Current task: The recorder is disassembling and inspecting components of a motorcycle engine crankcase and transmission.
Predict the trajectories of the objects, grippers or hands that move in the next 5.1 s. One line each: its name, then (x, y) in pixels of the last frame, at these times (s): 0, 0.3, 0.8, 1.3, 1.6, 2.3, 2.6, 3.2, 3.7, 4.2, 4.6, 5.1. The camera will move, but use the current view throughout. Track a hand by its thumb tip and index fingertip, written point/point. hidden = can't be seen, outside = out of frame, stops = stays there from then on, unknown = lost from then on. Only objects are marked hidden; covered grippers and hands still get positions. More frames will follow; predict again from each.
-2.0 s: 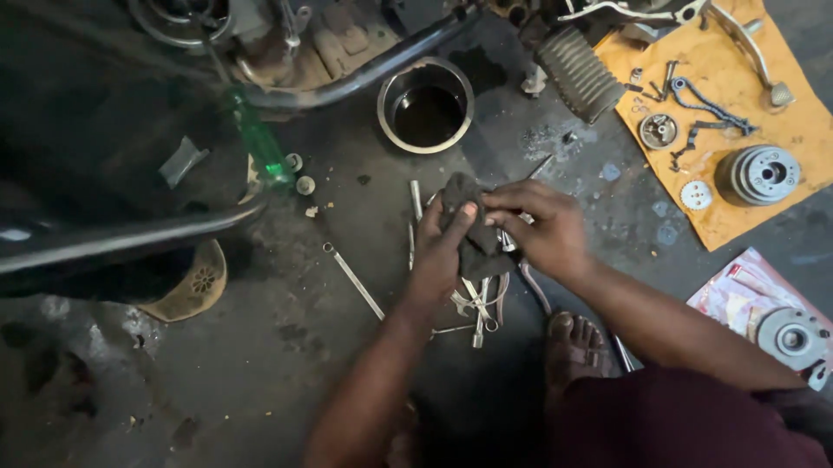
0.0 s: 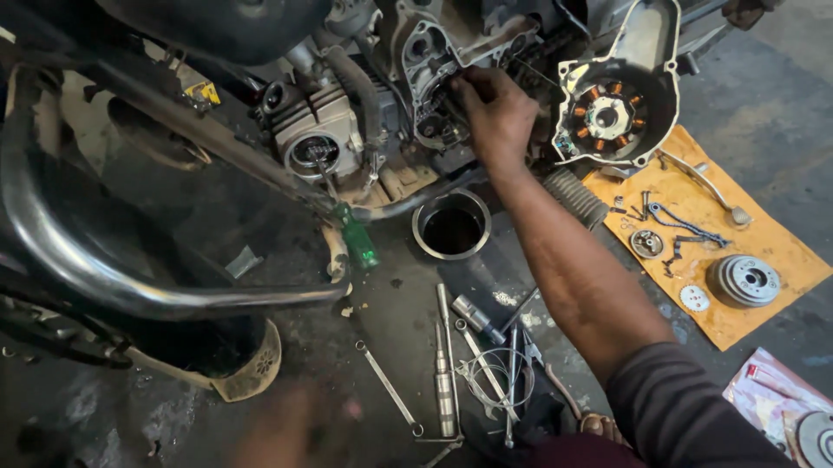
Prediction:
right hand: (460, 80)/(471, 71) (459, 82)/(469, 69) (463, 75)/(474, 81) (459, 82)/(471, 74) (453, 84)/(469, 74) (475, 72)/(481, 65) (461, 76)/(469, 70) (460, 67)/(467, 68) (454, 68)/(466, 63) (461, 61)/(468, 55) (457, 63)/(465, 62) (454, 68)/(464, 66)

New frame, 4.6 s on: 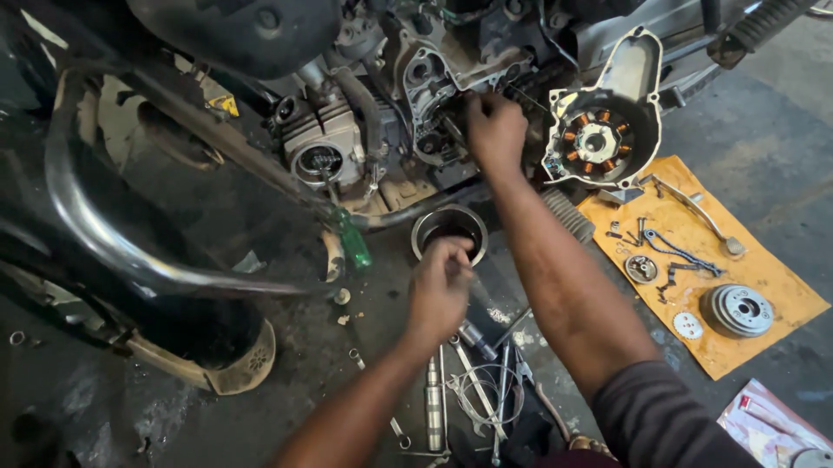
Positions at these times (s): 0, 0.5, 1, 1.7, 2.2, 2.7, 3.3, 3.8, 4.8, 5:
left hand: (462, 274)/(462, 256) (378, 428)/(385, 408) (388, 449)/(393, 432) (394, 451)/(400, 433) (386, 448)/(398, 436) (393, 449)/(403, 437) (422, 438)/(423, 429) (400, 445)/(413, 432) (418, 440)/(418, 433) (421, 443)/(424, 431)

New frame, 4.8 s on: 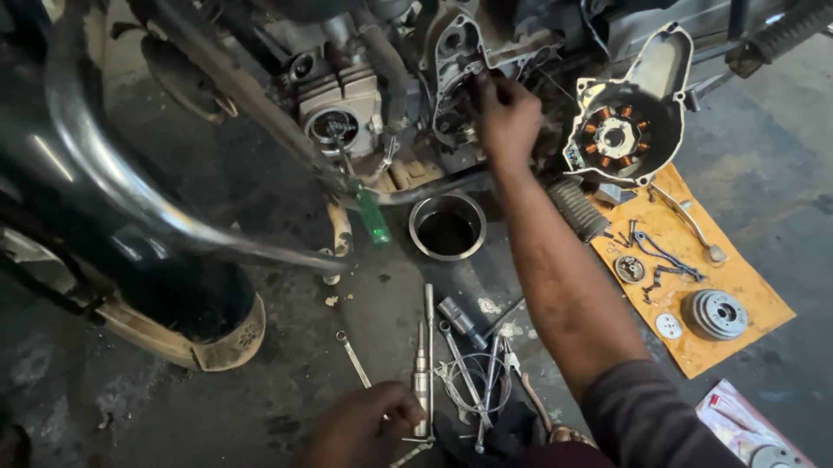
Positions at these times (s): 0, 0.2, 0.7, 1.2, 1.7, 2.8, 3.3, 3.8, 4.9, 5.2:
left hand: (408, 426)/(409, 418) (412, 429)/(417, 417) (401, 434)/(406, 428) (383, 443)/(390, 435) (398, 445)/(401, 437) (391, 450)/(393, 438) stops

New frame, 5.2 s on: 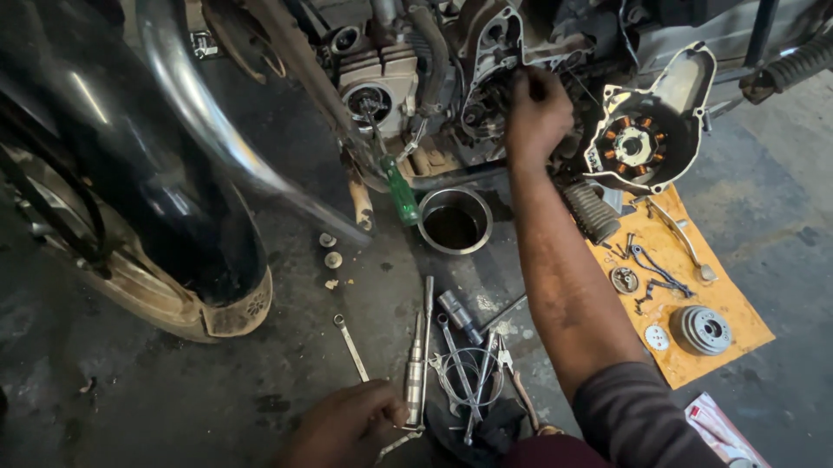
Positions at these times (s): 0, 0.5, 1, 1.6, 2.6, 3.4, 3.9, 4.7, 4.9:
left hand: (384, 430)/(392, 418) (390, 428)/(391, 420) (390, 428)/(391, 419) (386, 434)/(394, 421) (393, 429)/(392, 422) (390, 430)/(391, 420) (390, 428)/(393, 421) (389, 429)/(401, 410) (356, 413)/(371, 406)
right hand: (521, 72)/(531, 69) (520, 77)/(530, 79) (522, 77)/(529, 84) (521, 77)/(531, 78) (526, 78)/(532, 82) (520, 80)/(532, 76) (518, 87)/(536, 73) (570, 287)/(580, 265) (477, 391)/(480, 381)

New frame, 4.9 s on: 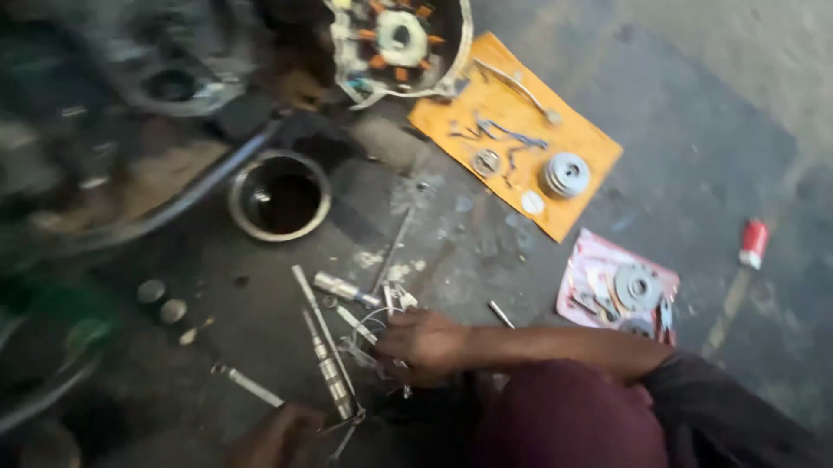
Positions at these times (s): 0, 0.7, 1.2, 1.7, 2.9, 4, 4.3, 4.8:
dark grey rag: (423, 406) (423, 406) (416, 369) (450, 355) (407, 335) (423, 294) (459, 249) (415, 304)
left hand: (298, 432)/(311, 413) (372, 418)/(380, 404) (422, 388)/(417, 371) (434, 330)/(427, 325) (416, 351)/(407, 357) (455, 315)/(449, 298) (452, 276)/(424, 238) (398, 299)/(390, 299)
right hand: (393, 354)/(391, 344) (488, 279)/(486, 269) (490, 375)/(472, 366) (463, 376)/(455, 371) (393, 293)/(365, 312) (436, 275)/(433, 256) (449, 257)/(442, 257) (441, 344)/(413, 338)

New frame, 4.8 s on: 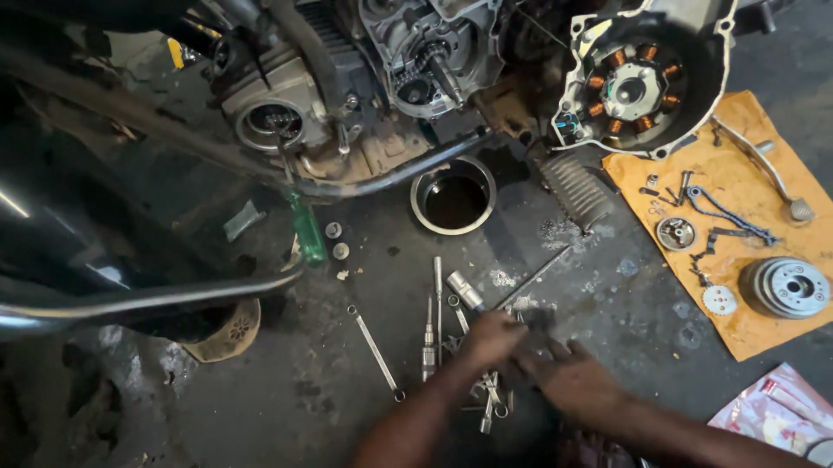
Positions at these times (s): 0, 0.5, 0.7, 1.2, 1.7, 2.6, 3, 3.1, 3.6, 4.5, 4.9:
dark grey rag: (536, 338) (569, 381) (565, 351) (548, 324) (529, 301) (557, 360) (490, 327) (474, 306) (452, 315) (457, 322) (459, 325)
pink plastic packet with engine parts: (777, 416) (777, 416) (777, 416) (777, 416) (777, 416) (777, 416) (777, 416) (777, 416) (804, 430) (788, 398) (788, 398)
left hand: (518, 324)/(510, 320) (565, 363)/(577, 357) (562, 349)/(565, 341) (553, 373)/(559, 353) (522, 303)/(521, 289) (520, 335)/(544, 337) (485, 337)/(482, 313) (463, 319)/(471, 307) (455, 327)/(454, 320) unknown
right hand: (544, 387)/(519, 366) (574, 333)/(526, 331) (551, 324)/(532, 314) (569, 287)/(553, 270) (546, 374)/(535, 336) (575, 361)/(573, 342) (731, 415)/(724, 393) outside (715, 449)/(761, 415) outside outside

